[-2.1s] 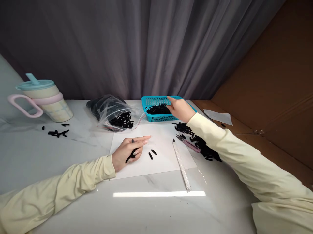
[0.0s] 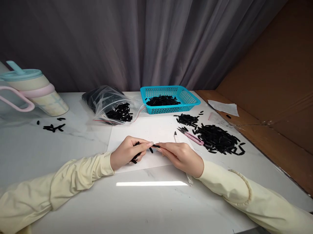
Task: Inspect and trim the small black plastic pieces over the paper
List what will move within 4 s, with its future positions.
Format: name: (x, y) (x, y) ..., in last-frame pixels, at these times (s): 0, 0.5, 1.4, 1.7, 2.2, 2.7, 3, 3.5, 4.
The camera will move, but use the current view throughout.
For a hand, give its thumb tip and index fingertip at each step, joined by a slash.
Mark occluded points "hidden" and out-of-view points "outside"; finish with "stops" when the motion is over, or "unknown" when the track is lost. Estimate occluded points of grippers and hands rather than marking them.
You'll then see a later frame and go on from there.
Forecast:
small black plastic piece: (156, 146) (157, 146) (154, 156) (170, 84) hidden hidden hidden hidden hidden
small black plastic piece: (151, 150) (151, 150) (151, 150) (151, 150) (151, 150) (158, 151) stops
handful of black plastic pieces: (135, 157) (136, 151) (135, 150) (133, 146) (135, 146) (139, 153) stops
left hand: (153, 143)/(147, 156) (152, 148)/(157, 144) (149, 137)/(152, 135) (146, 133)/(149, 131) (146, 133)/(150, 130) (152, 152)/(159, 149) stops
right hand: (161, 149)/(153, 147) (156, 150)/(156, 153) (158, 154)/(156, 157) (170, 92)/(166, 88) (155, 152)/(145, 146) (163, 152)/(160, 149) (161, 149)/(164, 146) (162, 146)/(166, 145) (160, 146)/(164, 144)

